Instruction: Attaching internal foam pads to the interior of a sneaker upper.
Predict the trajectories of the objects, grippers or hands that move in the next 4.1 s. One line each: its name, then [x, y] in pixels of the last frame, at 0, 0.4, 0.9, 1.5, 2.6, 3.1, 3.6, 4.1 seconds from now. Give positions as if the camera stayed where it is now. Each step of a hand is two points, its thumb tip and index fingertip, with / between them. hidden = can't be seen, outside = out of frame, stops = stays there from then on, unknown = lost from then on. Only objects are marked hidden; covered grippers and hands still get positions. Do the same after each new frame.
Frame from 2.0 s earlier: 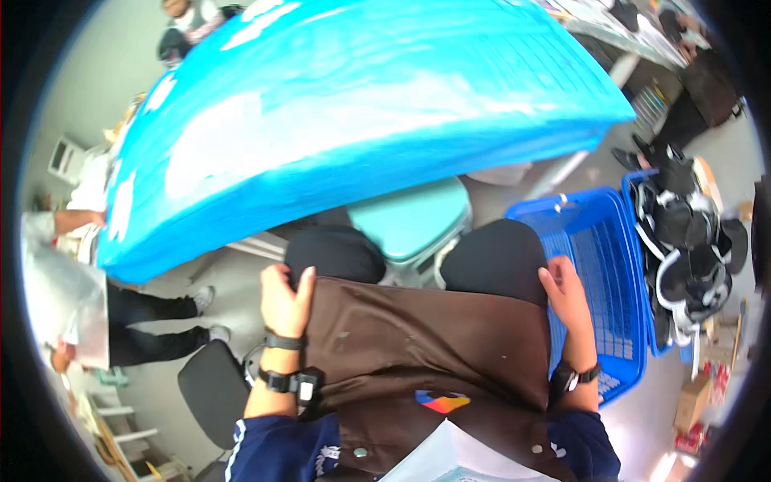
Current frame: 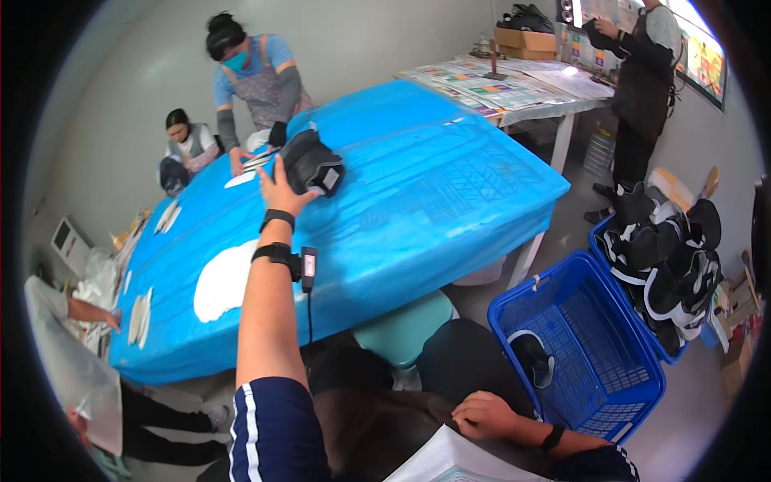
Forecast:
black sneaker upper with white lining: [312, 164] [312, 164] [315, 321] outside [409, 448] stops
left hand: [318, 191]/[279, 148] [314, 191]/[269, 153] [342, 324]/[263, 227] [358, 407]/[345, 378] [364, 411]/[353, 370] [363, 421]/[351, 382] [364, 420]/[355, 387] [295, 321]/[276, 296]
right hand: [457, 416]/[456, 414] [465, 413]/[464, 411] [502, 352]/[484, 347] [470, 400]/[413, 418] [472, 404]/[461, 392] unknown

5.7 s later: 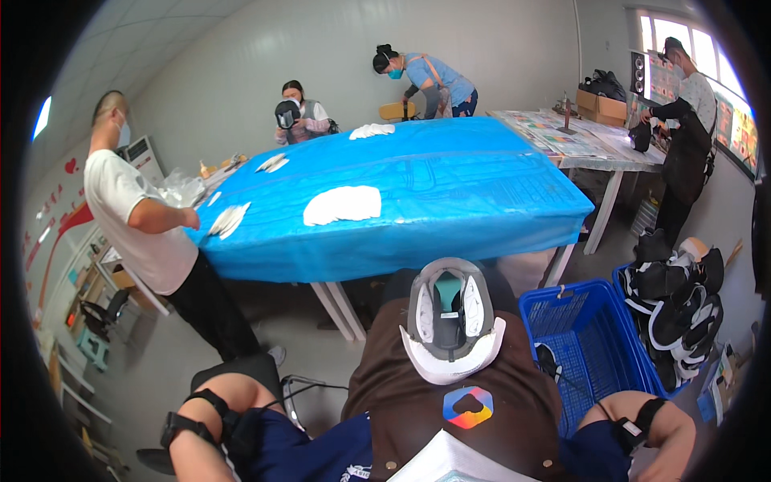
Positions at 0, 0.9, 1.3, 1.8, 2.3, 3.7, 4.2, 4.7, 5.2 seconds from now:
black sneaker upper with white lining: [452, 321] [452, 321] [452, 314] [451, 321] [449, 319] [461, 298] stops
white foam heel pad: hidden hidden [371, 201] [370, 203] [363, 201] [445, 333] [429, 320] [435, 321] [439, 302]
left hand: outside [377, 230]/[372, 216] [384, 211]/[366, 201] [370, 214]/[363, 213] [358, 207]/[348, 194] [429, 356]/[448, 342] [397, 331]/[412, 299] [423, 338]/[414, 312] [417, 323]/[412, 275]

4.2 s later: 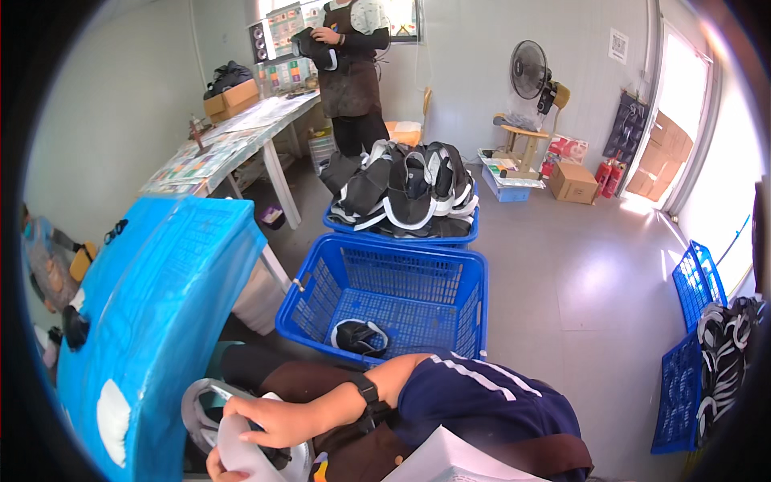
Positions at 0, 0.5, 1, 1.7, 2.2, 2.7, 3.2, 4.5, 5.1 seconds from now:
black sneaker upper with white lining: [223, 407] [223, 407] [223, 407] [223, 407] [223, 407] [223, 407] [223, 407] [223, 407] [255, 430]
white foam heel pad: [241, 449] [240, 456] [220, 443] [216, 452] [235, 458] [238, 458] [241, 460] [218, 415] [212, 363]
left hand: [247, 472]/[218, 441] [257, 468]/[226, 462] [236, 472]/[188, 439] [239, 438]/[230, 431] [266, 459]/[230, 444] [262, 453]/[235, 448] [260, 452]/[240, 450] [232, 442]/[206, 418] [249, 447]/[205, 432]
right hand: [247, 437]/[224, 411] outside/[212, 414] [259, 473]/[208, 392] outside/[205, 414] [267, 455]/[230, 420] [256, 439]/[244, 435] [259, 438]/[251, 437] [248, 404]/[226, 392] [242, 363]/[250, 370]

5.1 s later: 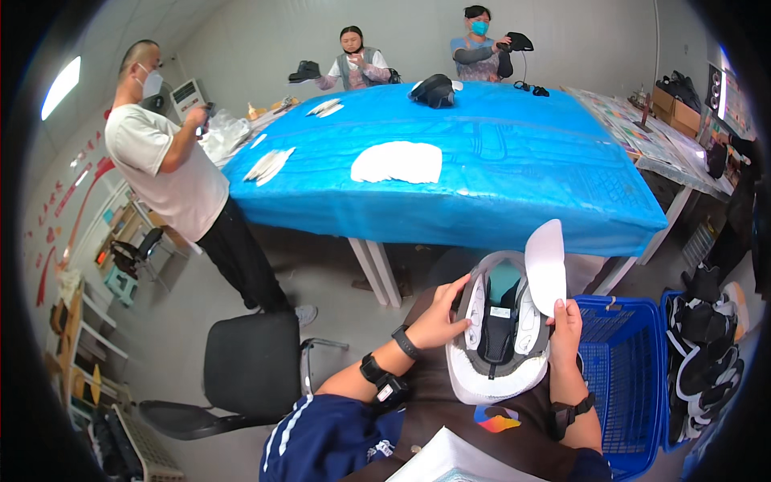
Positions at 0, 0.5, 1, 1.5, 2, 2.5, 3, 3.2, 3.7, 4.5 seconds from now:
black sneaker upper with white lining: [500, 329] [510, 357] [495, 371] [495, 371] [495, 371] [495, 371] [495, 371] [495, 371] [494, 373] [493, 378]
white foam heel pad: [546, 266] [544, 311] [506, 319] [509, 275] [520, 314] [520, 324] [520, 319] stops
left hand: [469, 321]/[467, 274] [469, 335]/[478, 289] [462, 346]/[474, 313] [466, 280]/[456, 266] [472, 332]/[472, 325] [470, 345]/[465, 338] [473, 336]/[474, 332] stops
right hand: [559, 297]/[552, 306] [568, 318]/[563, 328] [550, 333]/[550, 343] [549, 299]/[553, 299] [557, 329]/[561, 321] [552, 350]/[551, 337] [549, 356]/[556, 352] [548, 353]/[556, 351] [535, 351]/[544, 349] [533, 356]/[539, 352]

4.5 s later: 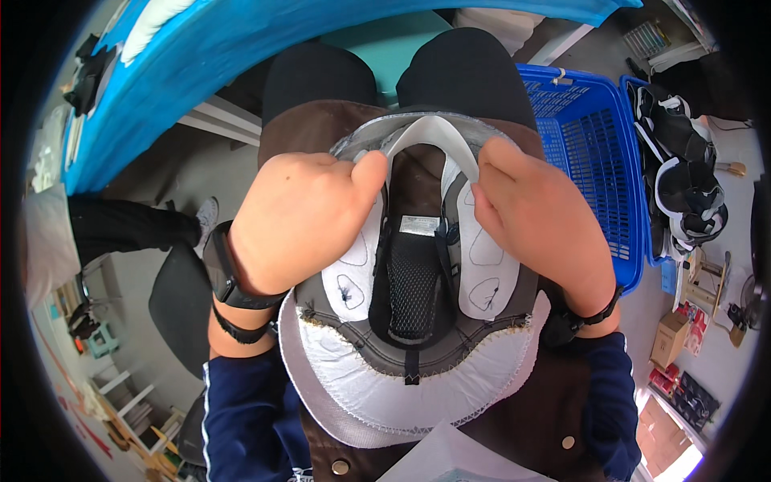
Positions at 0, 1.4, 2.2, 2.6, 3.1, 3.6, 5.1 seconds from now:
white foam heel pad: [431, 130] [410, 122] [410, 120] [411, 121] [427, 120] [417, 120] [430, 135]
left hand: [357, 185]/[355, 178] [361, 173]/[352, 169] [378, 160]/[367, 164] [380, 153]/[359, 162] [375, 158]/[357, 164] [375, 168]/[362, 165] [373, 188]/[361, 180]
right hand: [481, 194]/[490, 185] [425, 114]/[432, 99] [427, 109]/[433, 96] [427, 109]/[423, 95] [513, 175]/[524, 162] [486, 193]/[504, 195] [499, 202]/[514, 207]

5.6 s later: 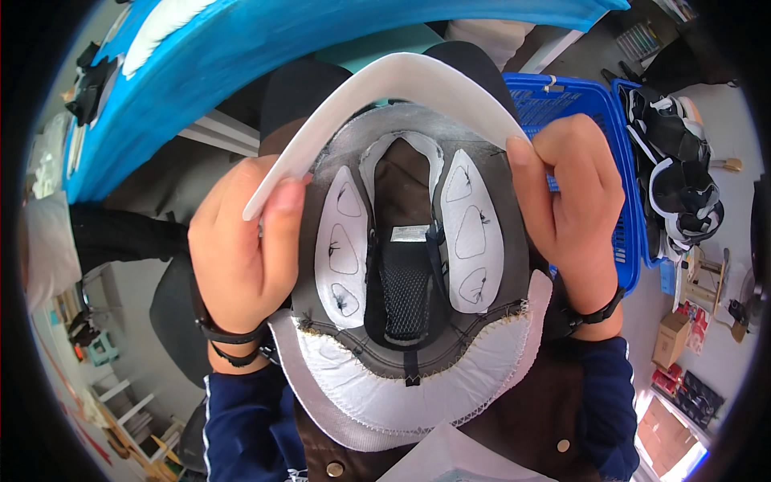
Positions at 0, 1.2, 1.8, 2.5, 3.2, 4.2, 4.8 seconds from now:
white foam heel pad: [398, 77] [408, 145] [394, 144] [403, 131] [387, 133] [376, 143] [372, 147]
left hand: [298, 180]/[291, 181] [362, 232]/[337, 232] [357, 217]/[338, 227] [355, 205]/[344, 208] [340, 198]/[339, 201] [369, 175]/[366, 132] [362, 170]/[346, 149]
right hand: [508, 144]/[529, 148] [476, 212]/[492, 213] [461, 209]/[471, 209] [465, 190]/[476, 193] [406, 122]/[394, 102] [394, 113]/[379, 106] [386, 122]/[385, 112]

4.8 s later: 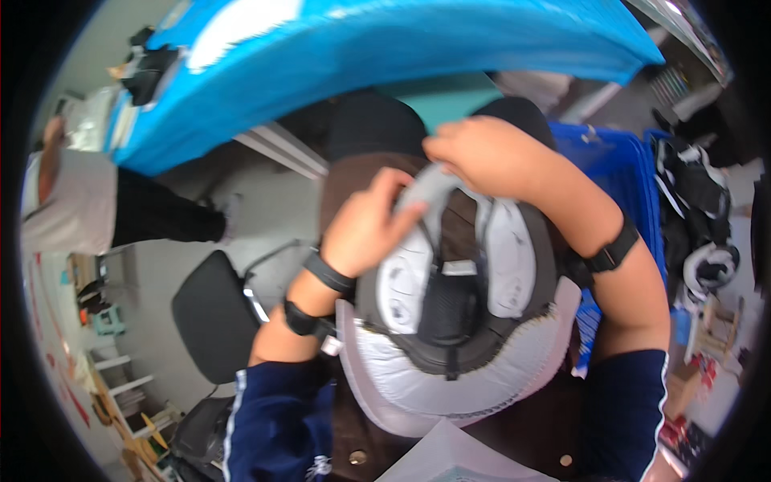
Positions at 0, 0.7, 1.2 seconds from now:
black sneaker upper with white lining: [455, 301] [469, 293] [529, 311]
white foam heel pad: [431, 187] [473, 180] [513, 183]
left hand: [420, 207]/[407, 185] [442, 201]/[424, 172] [484, 191]/[476, 166]
right hand: [446, 166]/[446, 157] [516, 234]/[504, 145] [558, 222]/[542, 157]

